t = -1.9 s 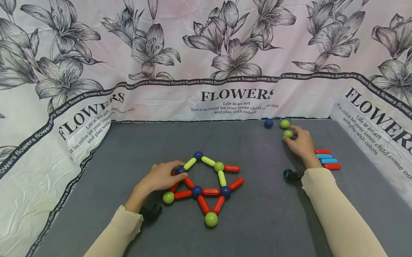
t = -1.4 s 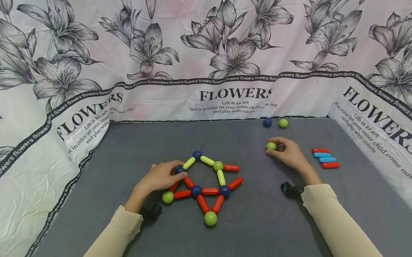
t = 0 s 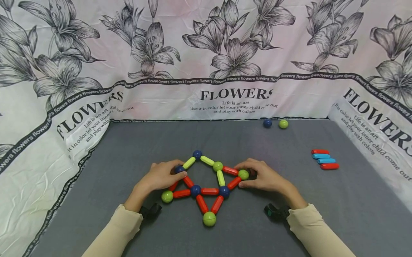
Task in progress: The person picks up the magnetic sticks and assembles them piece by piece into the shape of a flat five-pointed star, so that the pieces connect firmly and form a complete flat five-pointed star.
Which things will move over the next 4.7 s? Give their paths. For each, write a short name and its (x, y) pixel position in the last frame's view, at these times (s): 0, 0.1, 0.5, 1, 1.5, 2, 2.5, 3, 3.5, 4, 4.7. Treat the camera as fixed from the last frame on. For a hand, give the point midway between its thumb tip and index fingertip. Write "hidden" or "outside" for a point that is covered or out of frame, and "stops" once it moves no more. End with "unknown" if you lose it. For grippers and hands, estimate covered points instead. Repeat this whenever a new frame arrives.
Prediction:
green magnetic ball: (243, 175) (243, 175) (245, 179) (246, 195) (245, 194) (245, 194) (235, 204) (232, 207) (227, 208) stops
left hand: (190, 169) (189, 169) (190, 165) (193, 166) (192, 177) (189, 175) (186, 169) (198, 172) (195, 171) (192, 166) (192, 168)
right hand: (239, 177) (239, 177) (240, 179) (239, 182) (244, 174) (262, 166) (238, 192) (248, 174) (286, 151) (323, 152) (332, 163)

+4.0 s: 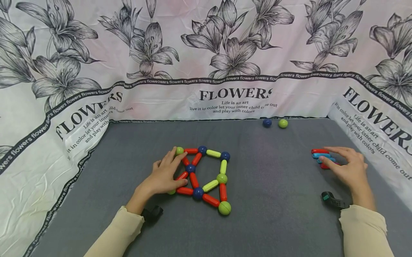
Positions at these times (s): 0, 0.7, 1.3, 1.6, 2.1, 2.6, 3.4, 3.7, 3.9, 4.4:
red magnetic stick: (327, 166) (328, 166) (329, 167) (329, 167) (306, 158) (249, 168) (235, 178) stops
right hand: (323, 152) (332, 162) (329, 166) (328, 166) (306, 159) (252, 168) (236, 178) (236, 178) (237, 176) (272, 151)

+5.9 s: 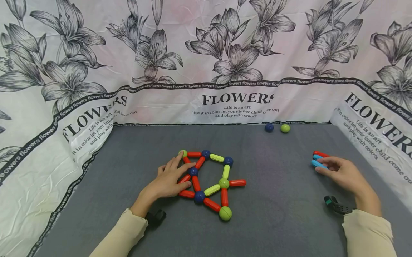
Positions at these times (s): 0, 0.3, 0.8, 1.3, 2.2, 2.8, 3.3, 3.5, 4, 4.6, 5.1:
light blue magnetic stick: (319, 165) (300, 161) (252, 167) (238, 166) stops
green magnetic ball: (285, 128) (285, 128) (285, 128) (285, 128) (285, 128) (284, 128) (283, 132) (283, 131) (265, 158) (250, 174) (248, 178)
right hand: (317, 164) (298, 162) (254, 167) (239, 167) (278, 139) (287, 126) (283, 130) (282, 130) (266, 157) (250, 174) (245, 180)

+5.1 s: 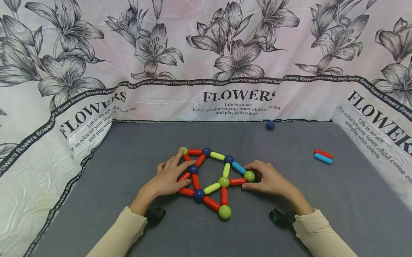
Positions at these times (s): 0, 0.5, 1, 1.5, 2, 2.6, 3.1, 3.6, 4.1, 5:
green magnetic ball: (225, 212) (222, 214) (207, 215) (207, 215) (180, 214) (177, 219) stops
red magnetic stick: (238, 181) (236, 181) (230, 187) (231, 188) (214, 199) (216, 213) stops
light blue magnetic stick: (239, 168) (238, 170) (235, 175) (237, 176) (226, 190) (232, 207) stops
green magnetic ball: (249, 176) (250, 178) (245, 187) (246, 188) (229, 205) (230, 225) stops
light blue magnetic stick: (323, 158) (323, 158) (323, 158) (323, 158) (323, 158) (323, 158) (320, 159) (317, 159) (298, 161) (281, 164)
red magnetic stick: (324, 153) (324, 153) (324, 153) (324, 153) (324, 153) (324, 153) (323, 156) (322, 158) (297, 156) (279, 156)
left hand: (197, 171) (196, 169) (188, 170) (190, 169) (184, 161) (197, 168) stops
right hand: (245, 178) (245, 179) (258, 168) (252, 179) (237, 191) (236, 187) (296, 149) (316, 156) (297, 158) (281, 165)

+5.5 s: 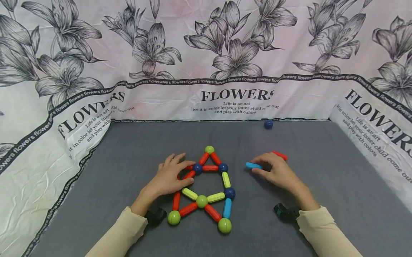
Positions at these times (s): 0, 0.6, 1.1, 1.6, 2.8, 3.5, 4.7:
light blue magnetic stick: (254, 166) (238, 171) stops
red magnetic stick: (279, 155) (279, 155) (279, 155) (279, 156) (238, 185) stops
right hand: (255, 167) (238, 171) (242, 166) (280, 155) (247, 174) (245, 176) (273, 122)

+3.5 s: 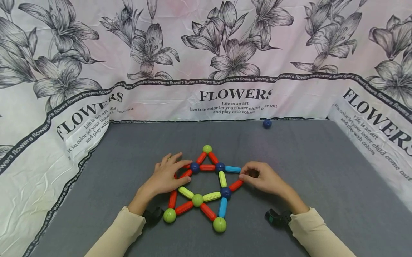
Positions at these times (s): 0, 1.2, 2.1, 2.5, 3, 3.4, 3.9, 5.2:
green magnetic ball: (169, 216) (169, 216) (169, 216) (169, 216) (169, 216) (169, 216) (169, 216) (186, 225)
red magnetic stick: (208, 212) (208, 212) (208, 212) (208, 212) (208, 212) (208, 212) (208, 212) (222, 210)
light blue magnetic stick: (223, 207) (223, 207) (223, 207) (223, 207) (223, 207) (223, 207) (223, 207) (234, 201)
green magnetic ball: (220, 224) (220, 224) (220, 224) (220, 224) (220, 224) (220, 224) (220, 224) (236, 218)
red magnetic stick: (236, 186) (236, 185) (236, 185) (236, 185) (236, 185) (236, 185) (236, 185) (238, 174)
dark blue magnetic ball: (267, 124) (268, 124) (258, 151) (248, 169) (246, 171) (246, 172) (245, 175) (243, 165)
right hand: (243, 176) (271, 121) (260, 150) (250, 169) (243, 174) (243, 174) (242, 179) (250, 169)

